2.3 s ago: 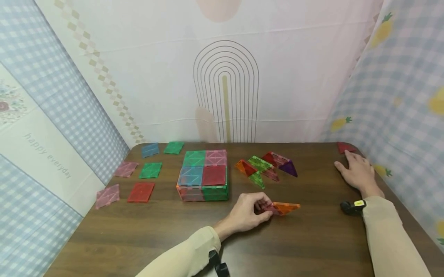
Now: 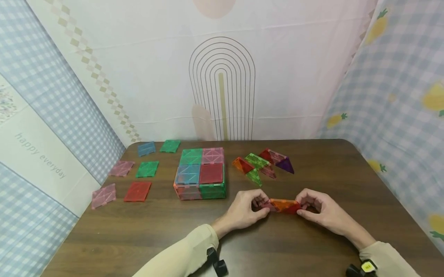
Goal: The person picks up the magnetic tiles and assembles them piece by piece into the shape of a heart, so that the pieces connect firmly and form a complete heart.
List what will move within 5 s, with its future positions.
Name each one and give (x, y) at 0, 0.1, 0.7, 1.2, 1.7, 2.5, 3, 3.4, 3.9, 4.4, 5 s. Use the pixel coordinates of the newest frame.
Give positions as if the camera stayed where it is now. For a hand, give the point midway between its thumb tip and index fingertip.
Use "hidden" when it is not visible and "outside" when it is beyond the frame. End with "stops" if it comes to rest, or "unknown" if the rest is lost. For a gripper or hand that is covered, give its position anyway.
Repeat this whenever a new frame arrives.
red triangle tile: (294, 208) (295, 208) (296, 208) (297, 208) (297, 208) (296, 210) (296, 210) (296, 212) (296, 215) (295, 220) (297, 220)
pink and orange triangle tile strip: (279, 205) (279, 206) (282, 206) (279, 207) (278, 207) (278, 211) (278, 212) (278, 214) (278, 216) (279, 221) (278, 221)
red square tile: (137, 192) (137, 192) (137, 192) (137, 192) (137, 192) (141, 189) (139, 182) (151, 171) (235, 186) (259, 207) (258, 207)
left hand: (271, 207) (271, 207) (273, 191) (217, 147) (154, 159) (145, 186) (141, 177) (155, 168) (236, 184) (261, 204) (261, 206)
right hand: (298, 207) (298, 208) (295, 209) (296, 209) (295, 209) (297, 212) (297, 212) (297, 213) (297, 216) (295, 220) (300, 191)

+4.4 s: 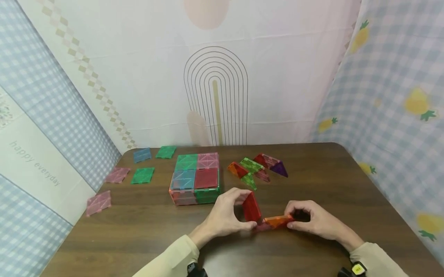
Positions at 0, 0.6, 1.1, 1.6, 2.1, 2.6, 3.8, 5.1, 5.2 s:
red, pink and purple triangle tile strip: (270, 162) (270, 162) (270, 162) (273, 162) (295, 171) (287, 190) (275, 203) (272, 199) (272, 199)
left hand: (255, 207) (256, 209) (256, 209) (256, 210) (256, 211) (256, 211) (257, 212) (146, 163) (133, 171)
right hand: (288, 222) (294, 194) (284, 165) (287, 166) (310, 169) (299, 185) (276, 204) (277, 198) (277, 197)

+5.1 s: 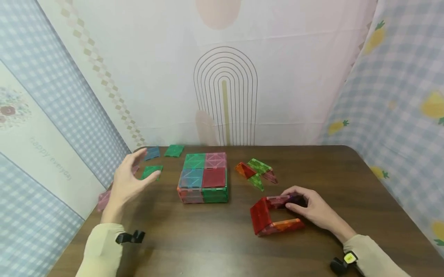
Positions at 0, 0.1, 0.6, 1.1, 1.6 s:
pink square tile: (103, 201) (104, 200) (110, 198) (118, 198) (127, 182)
left hand: (155, 161) (143, 169) (115, 196) (119, 198) (128, 183)
right hand: (285, 200) (285, 199) (291, 198) (298, 200) (298, 199)

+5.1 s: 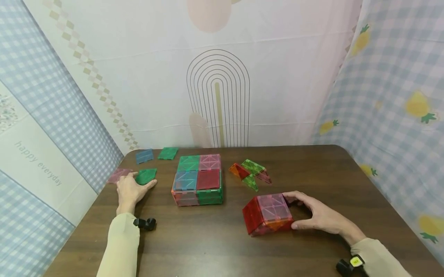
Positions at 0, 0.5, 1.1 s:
green square tile: (146, 176) (146, 160) (201, 149)
left hand: (147, 177) (146, 161) (197, 150)

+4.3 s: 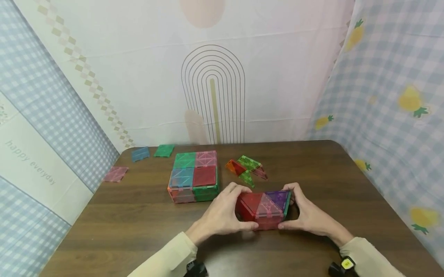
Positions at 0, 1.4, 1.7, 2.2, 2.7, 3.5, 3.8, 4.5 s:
red square tile: (245, 212) (194, 222) (176, 214) (173, 204) (174, 204) hidden hidden hidden
red, pink and purple triangle tile strip: (266, 204) (208, 212) (189, 205) (184, 198) stops
pink square tile: (268, 222) (216, 231) (197, 225) (192, 217) stops
green square tile: (287, 206) (230, 211) (211, 207) (205, 202) (207, 205) stops
pink square tile: (116, 175) (116, 175) (116, 175) (116, 175) (116, 175) (116, 175) (128, 178) (128, 179)
green and pink triangle tile strip: (253, 165) (253, 165) (253, 165) (253, 165) (253, 165) (253, 165) (251, 165) (278, 165)
left hand: (255, 205) (178, 167) (178, 167) (179, 167) (160, 161) (135, 176) (138, 178) (134, 176)
right hand: (282, 207) (234, 213) (216, 209) (213, 203) (240, 195) (267, 170) (262, 170) (293, 170)

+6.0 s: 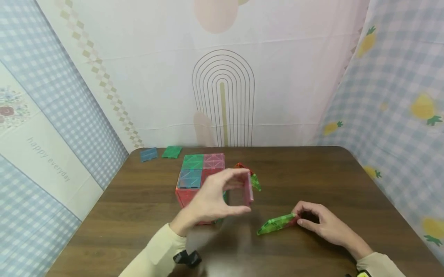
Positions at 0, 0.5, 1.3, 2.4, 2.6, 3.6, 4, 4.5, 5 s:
pink square tile: (248, 189) (259, 214) (261, 217) (254, 214) (253, 213) (253, 211) (254, 212) (255, 213) (256, 216)
orange, red and green triangle tile strip: (250, 174) (250, 174) (250, 174) (250, 174) (247, 174) (274, 184) (280, 195) (274, 202) (274, 202)
left hand: (251, 191) (263, 214) (265, 218) (259, 215) (258, 213) (258, 212) (259, 213) (260, 213) (224, 160)
right hand: (296, 219) (297, 229) (298, 231) (265, 181) (259, 182) (291, 187) (295, 195) (288, 204) (288, 204)

